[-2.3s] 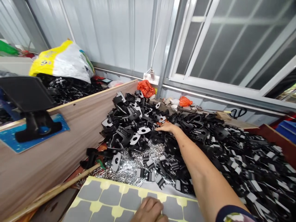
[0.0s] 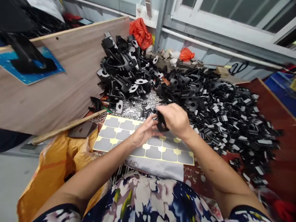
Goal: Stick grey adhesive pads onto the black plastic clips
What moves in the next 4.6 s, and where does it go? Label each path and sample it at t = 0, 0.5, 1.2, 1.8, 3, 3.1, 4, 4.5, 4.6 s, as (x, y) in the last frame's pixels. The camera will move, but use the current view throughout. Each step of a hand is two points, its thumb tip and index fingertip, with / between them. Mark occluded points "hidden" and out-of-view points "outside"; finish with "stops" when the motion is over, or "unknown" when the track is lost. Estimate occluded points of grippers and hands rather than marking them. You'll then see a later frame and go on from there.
black plastic clip: (161, 121) (159, 135) (163, 140) (158, 140) (160, 141) (160, 141) (145, 140) hidden hidden
black plastic clip: hidden hidden hidden hidden hidden hidden hidden (154, 121) (154, 129)
grey adhesive pad: (153, 153) (153, 153) (165, 147) (158, 147) (160, 149) (159, 150) (139, 146) hidden hidden
left hand: (154, 120)/(161, 117) (162, 137)/(162, 125) (161, 131)/(166, 129) (161, 141)/(162, 130) (162, 144)/(160, 136) (161, 146)/(160, 140) (142, 118)/(140, 109) (155, 122)/(149, 113) (157, 127)/(152, 117)
right hand: (162, 111)/(154, 106) (167, 162)/(161, 162) (173, 145)/(175, 145) (167, 143)/(168, 145) (167, 144)/(166, 145) (166, 144)/(164, 146) (158, 151)/(156, 132) (161, 127)/(156, 127) (162, 138)/(154, 136)

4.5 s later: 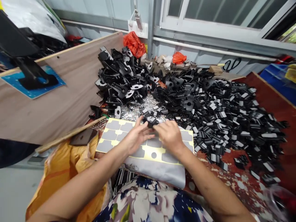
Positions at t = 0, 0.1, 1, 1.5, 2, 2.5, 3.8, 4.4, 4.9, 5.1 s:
black plastic clip: (150, 123) (150, 131) (151, 138) (154, 138) (154, 138) (152, 138) hidden hidden hidden hidden
black plastic clip: hidden hidden hidden hidden hidden hidden (151, 130) (142, 128) (154, 134) (154, 134)
grey adhesive pad: (156, 136) (157, 137) (158, 145) (155, 144) (155, 143) (152, 147) hidden hidden hidden hidden
left hand: (150, 124)/(145, 116) (152, 129)/(148, 120) (150, 130)/(153, 128) (150, 130)/(156, 128) (150, 130)/(155, 128) (158, 144)/(152, 130) (157, 132)/(152, 121) (146, 127)/(141, 118) (150, 125)/(155, 124) (150, 126)/(155, 125)
right hand: (157, 128)/(152, 129) (158, 140)/(150, 139) (166, 141)/(167, 138) (163, 139)/(164, 139) (163, 141)/(163, 141) (161, 143)/(157, 140) (159, 140)/(153, 137) (165, 144)/(164, 144) (163, 137)/(165, 135) (162, 137)/(164, 136)

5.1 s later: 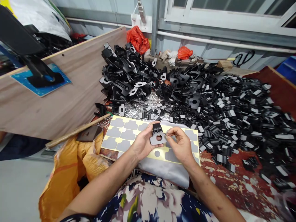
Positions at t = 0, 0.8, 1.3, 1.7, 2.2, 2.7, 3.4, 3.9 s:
black plastic clip: (158, 133) (154, 140) hidden hidden hidden hidden hidden hidden
black plastic clip: (195, 101) (195, 101) (195, 101) (199, 99) (159, 128) (159, 134) (159, 137) (158, 138)
grey adhesive pad: (158, 139) (156, 149) hidden hidden hidden hidden hidden hidden
grey adhesive pad: (141, 150) (141, 150) (141, 150) (141, 150) (141, 150) (150, 159) (160, 143) (159, 144)
left hand: (154, 124)/(159, 123) (161, 142)/(157, 130) (149, 88)/(149, 82) (184, 145)/(181, 137) (164, 127)/(159, 114) (165, 135)/(163, 125) (157, 128)/(161, 127) (157, 130)/(160, 127)
right hand: (166, 136)/(168, 135) (160, 143)/(164, 127) (201, 99)/(200, 94) (212, 97)/(210, 93) (166, 138)/(167, 136) (163, 174)/(159, 173) (168, 139)/(172, 137) (167, 140)/(169, 137)

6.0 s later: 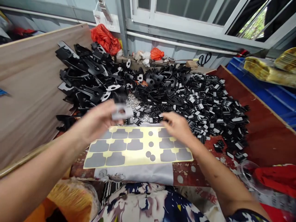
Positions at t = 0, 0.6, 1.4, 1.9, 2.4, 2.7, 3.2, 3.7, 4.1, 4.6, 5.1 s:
black plastic clip: hidden (143, 154) (135, 129) (138, 136) (137, 137) (136, 137) (135, 136) (139, 141) hidden hidden hidden
black plastic clip: hidden hidden hidden hidden hidden hidden hidden hidden hidden (160, 110) (135, 136)
grey adhesive pad: (135, 145) (136, 145) (137, 146) (139, 143) (138, 143) (137, 144) (137, 145) (140, 150) hidden hidden hidden
right hand: (162, 123)/(160, 113) (149, 136)/(140, 131) (145, 153)/(140, 148) (147, 138)/(148, 134) (146, 139)/(146, 135) (146, 139)/(146, 134) (143, 139)/(143, 125) (142, 143)/(142, 136) (167, 112)/(162, 111) (163, 114)/(161, 114) (159, 138)/(153, 135)

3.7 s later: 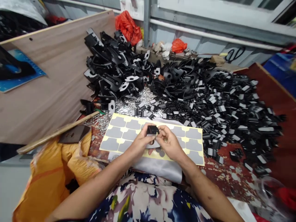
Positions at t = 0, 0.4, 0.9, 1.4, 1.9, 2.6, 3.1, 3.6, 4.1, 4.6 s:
black plastic clip: hidden hidden (178, 107) (149, 129) (151, 130) (155, 134) (154, 135) (151, 128) hidden hidden
black plastic clip: hidden hidden hidden hidden hidden hidden hidden hidden (179, 92) (152, 131)
grey adhesive pad: (149, 127) (149, 127) (149, 127) (149, 127) (163, 138) (155, 139) (155, 143) (148, 135) hidden hidden
left hand: (156, 138)/(155, 127) (126, 85)/(126, 74) (164, 136)/(161, 125) (152, 128)/(150, 119) (155, 127)/(153, 120) (152, 124)/(157, 123) (159, 137)/(154, 126) (153, 128)/(155, 117) (151, 120)/(156, 119) (155, 132)/(154, 121)
right hand: (155, 137)/(156, 131) (185, 110)/(180, 108) (181, 111)/(178, 111) (172, 135)/(166, 131) (171, 138)/(174, 134) (163, 136)/(165, 134) (162, 140)/(162, 134) (171, 128)/(168, 127) (184, 97)/(178, 94) (154, 161)/(148, 163)

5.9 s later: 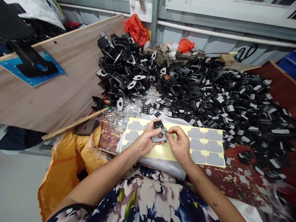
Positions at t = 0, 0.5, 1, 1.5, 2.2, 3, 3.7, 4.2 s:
black plastic clip: (159, 131) (156, 134) (130, 30) hidden hidden hidden hidden hidden
black plastic clip: hidden hidden (184, 99) (147, 123) (154, 127) (155, 127) (131, 36) hidden
black plastic clip: hidden hidden hidden hidden hidden hidden (195, 94) (152, 123)
grey adhesive pad: (159, 136) (157, 143) hidden hidden hidden hidden hidden hidden
grey adhesive pad: (150, 139) (150, 139) (150, 139) (150, 139) (158, 131) (156, 135) hidden hidden
left hand: (163, 128)/(161, 120) (163, 139)/(160, 128) (133, 58)/(133, 54) (151, 123)/(148, 113) (153, 118)/(156, 116) (161, 129)/(158, 119) (128, 55)/(133, 55) (155, 121)/(153, 111)
right hand: (168, 133)/(169, 133) (163, 140)/(167, 126) (189, 96)/(186, 95) (162, 139)/(155, 134) (167, 129)/(170, 128) (163, 132)/(164, 130) (198, 97)/(191, 94) (163, 130)/(155, 126)

